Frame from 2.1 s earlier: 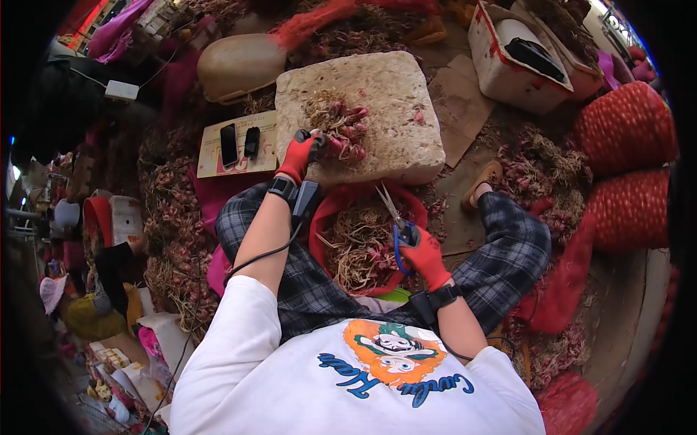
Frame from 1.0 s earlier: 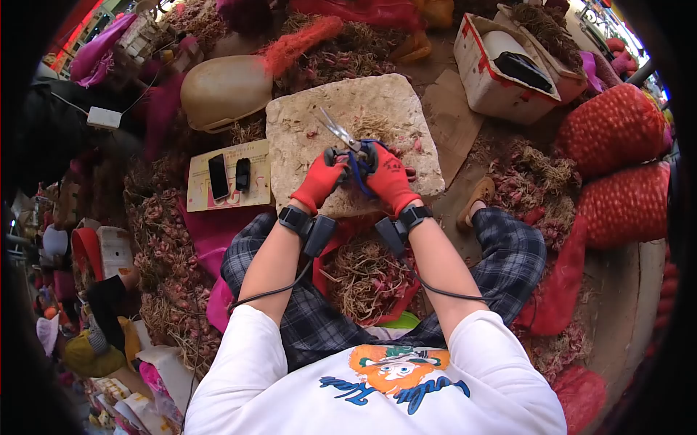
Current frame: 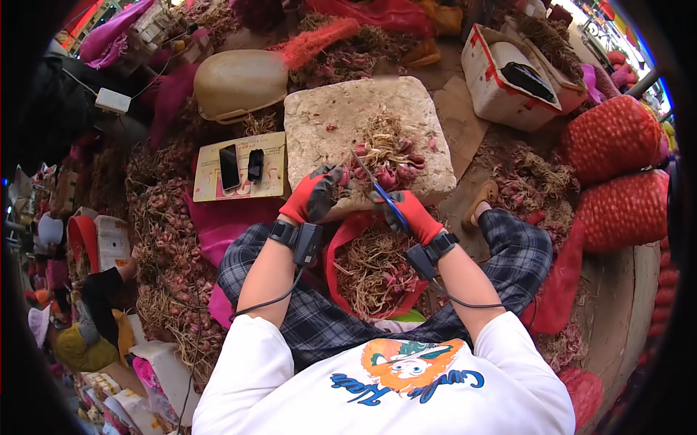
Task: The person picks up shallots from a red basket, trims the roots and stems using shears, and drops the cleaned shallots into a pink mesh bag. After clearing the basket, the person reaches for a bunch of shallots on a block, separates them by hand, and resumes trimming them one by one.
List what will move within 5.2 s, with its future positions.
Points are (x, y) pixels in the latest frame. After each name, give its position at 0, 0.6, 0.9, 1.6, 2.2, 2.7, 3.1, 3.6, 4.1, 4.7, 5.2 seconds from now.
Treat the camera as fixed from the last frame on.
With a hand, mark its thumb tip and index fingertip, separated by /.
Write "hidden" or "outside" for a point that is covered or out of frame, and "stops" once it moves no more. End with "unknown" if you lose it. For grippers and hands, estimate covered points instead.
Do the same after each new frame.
blue-handled shears: (379, 189) (426, 228) (430, 243) (419, 238) (446, 233) (447, 237) (433, 243) (440, 241) (431, 243) (438, 245) (431, 241)
pink shallot: (342, 177) (396, 252) (412, 257) (401, 250) (416, 248) (417, 257) (408, 253) (405, 254) (406, 254) (414, 263) (401, 261)
left hand: (342, 172)/(346, 175) (385, 264)/(391, 243) (408, 272)/(411, 259) (397, 266)/(405, 246) (405, 255)/(413, 245) (406, 257)/(415, 246) (411, 262)/(415, 253) (401, 274)/(409, 257) (393, 265)/(400, 248) (415, 276)/(419, 254) (400, 259)/(406, 258)
right hand: (378, 203)/(375, 206) (404, 259)/(408, 240) (416, 259)/(422, 236) (410, 252)/(417, 237) (435, 254)/(427, 239) (427, 262)/(430, 245) (421, 262)/(427, 246) (425, 263)/(424, 252) (424, 255)/(426, 242) (431, 260)/(423, 257) (419, 261)/(421, 251)

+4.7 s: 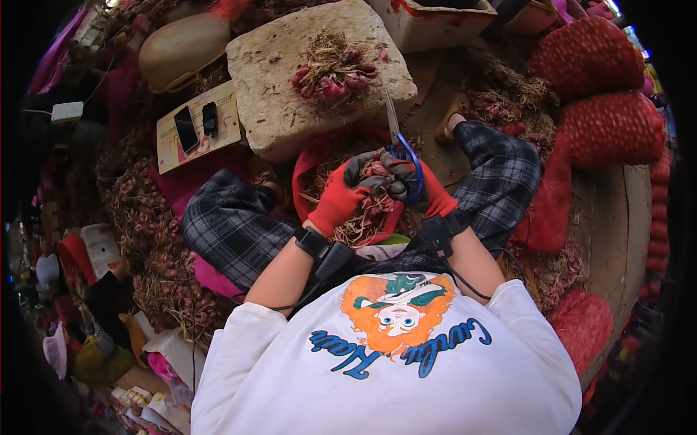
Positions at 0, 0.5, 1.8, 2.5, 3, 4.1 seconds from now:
blue-handled shears: (399, 146) (393, 147) (407, 140) (412, 146) (397, 146) (373, 156)
left hand: (379, 183)/(378, 159) (362, 171)/(370, 170) (376, 173)/(379, 166) (371, 189)/(374, 169) (368, 179)/(378, 178) (367, 193)/(377, 179)
right hand: (394, 163)/(385, 163) (384, 169)/(384, 159) (392, 166)/(387, 153) (401, 163)/(390, 159) (388, 178)/(383, 162) (373, 179)/(372, 161)

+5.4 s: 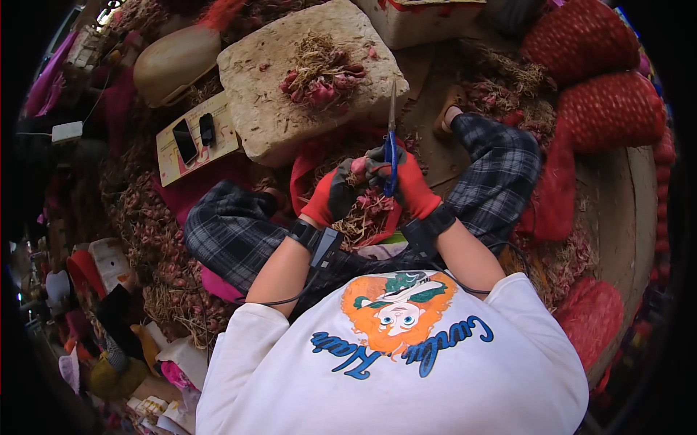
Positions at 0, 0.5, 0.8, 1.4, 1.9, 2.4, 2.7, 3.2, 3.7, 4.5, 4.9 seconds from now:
blue-handled shears: (392, 137) (359, 165) (395, 138) (387, 147) (392, 181) (387, 179) (388, 182) (398, 173) (395, 152) (378, 178) (380, 184)
pink shallot: (360, 166) (354, 172) (354, 158) (365, 173) (344, 147) (352, 155) (355, 160) (356, 168) (365, 175) (336, 161) (334, 165)
left hand: (351, 172)/(360, 162) (365, 181)/(364, 177) (341, 154)/(353, 152) (354, 166)/(369, 179) (338, 150)/(340, 142) (350, 162)/(357, 153) (351, 163)/(361, 161) (359, 177)/(352, 148) (365, 196)/(367, 159) (322, 158)/(334, 144) (321, 157)/(334, 144)
right hand: (374, 167)/(371, 154) (357, 190)/(352, 171) (379, 159)/(383, 147) (383, 165)/(378, 160) (390, 200)/(400, 184) (383, 200)/(399, 178) (383, 204)/(400, 185) (396, 188)/(391, 188) (385, 173)/(376, 171) (377, 200)/(392, 176) (383, 201)/(391, 186)

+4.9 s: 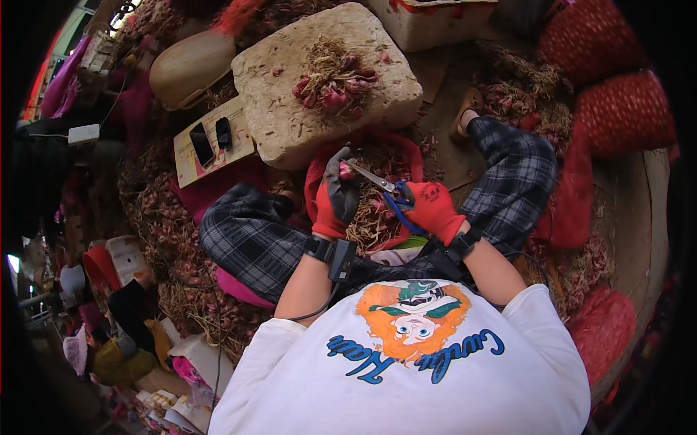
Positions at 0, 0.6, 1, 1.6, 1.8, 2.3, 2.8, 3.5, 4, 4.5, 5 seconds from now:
blue-handled shears: (392, 190) (391, 192) (390, 190) (390, 193) (392, 194) (398, 194) (405, 179) (400, 149) (396, 190) (402, 204) (395, 198)
pink shallot: (345, 171) (346, 172) (351, 178) (349, 178) (350, 179) (352, 169) (358, 168) (380, 174) (344, 161) (349, 163) (358, 166)
left hand: (332, 162)/(345, 150) (329, 159)/(353, 157) (338, 161)/(346, 173) (340, 161)/(347, 173) (338, 162)/(350, 171) (343, 159)/(349, 148) (350, 163)/(358, 157) (371, 180)/(374, 167) (329, 161)/(342, 147) (337, 160)/(348, 149) (347, 163)/(358, 155)
right hand: (394, 207)/(402, 192) (391, 208)/(405, 197) (392, 206)/(408, 187) (394, 211)/(407, 192) (394, 212)/(405, 195) (401, 212)/(406, 201) (404, 199)/(400, 196) (390, 174)/(389, 159) (401, 209)/(398, 208) (409, 224)/(408, 218) (403, 216)/(401, 215)

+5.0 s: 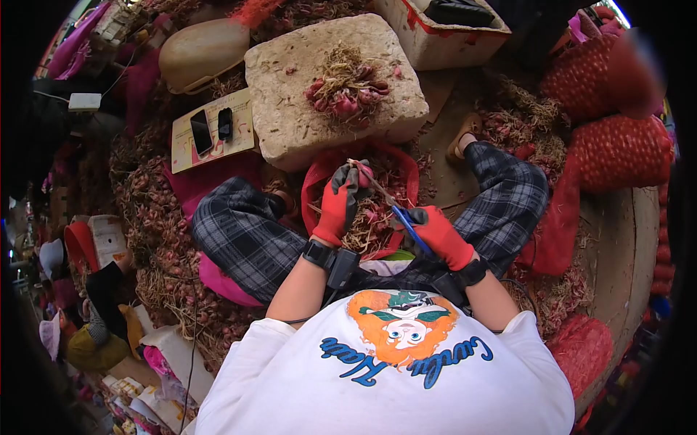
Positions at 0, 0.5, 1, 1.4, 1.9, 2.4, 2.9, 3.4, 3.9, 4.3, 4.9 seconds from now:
blue-handled shears: (395, 209) (403, 210) (404, 203) (408, 175) (413, 157) (417, 164) (397, 175) (413, 159) (406, 158) (415, 162) (397, 171)
pink shallot: (364, 174) (354, 167) (361, 171) (375, 177) (385, 186) (384, 191) (365, 181) (376, 177) (382, 182) stops
left hand: (354, 170)/(364, 164) (344, 167)/(351, 155) (353, 173)/(357, 166) (366, 179)/(372, 174) (373, 191)/(377, 176) (382, 196)/(394, 180) (356, 181)/(372, 164) (365, 181)/(370, 172) (372, 184)/(379, 175) (382, 187)/(384, 172) (385, 195)/(383, 173)
right hand: (402, 227)/(399, 226) (409, 223)/(412, 220) (407, 219)/(417, 210) (404, 196)/(407, 183) (400, 180)/(395, 172) (406, 186)/(398, 179) (399, 196)/(397, 189) (394, 182)/(395, 170) (394, 181)/(395, 168) (399, 188)/(400, 172) (393, 187)/(397, 175)

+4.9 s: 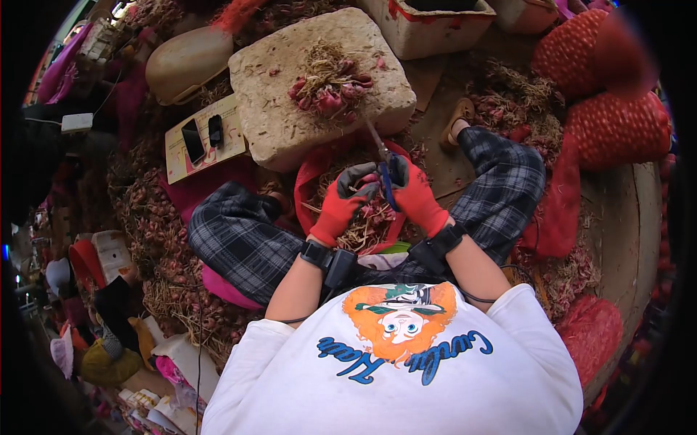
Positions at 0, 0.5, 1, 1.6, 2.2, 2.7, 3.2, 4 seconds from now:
blue-handled shears: (384, 163) (388, 161) (411, 153) (394, 152) (392, 190) (402, 192) (399, 197) (407, 195)
pink shallot: (369, 179) (371, 178) (367, 173) (369, 181) (341, 164) (348, 170) stops
left hand: (373, 189)/(370, 167) (377, 190)/(373, 168) (371, 183)/(368, 163) (374, 192)/(372, 170) (327, 163)/(338, 161) (332, 164)/(346, 167) (347, 171)/(353, 165) (356, 174)/(348, 156)
right hand: (382, 180)/(385, 168) (380, 179)/(382, 164) (398, 177)/(393, 169) (384, 177)/(383, 163) (393, 208)/(403, 193) (406, 209)/(417, 195) (401, 217)/(403, 205) (407, 214)/(415, 202)

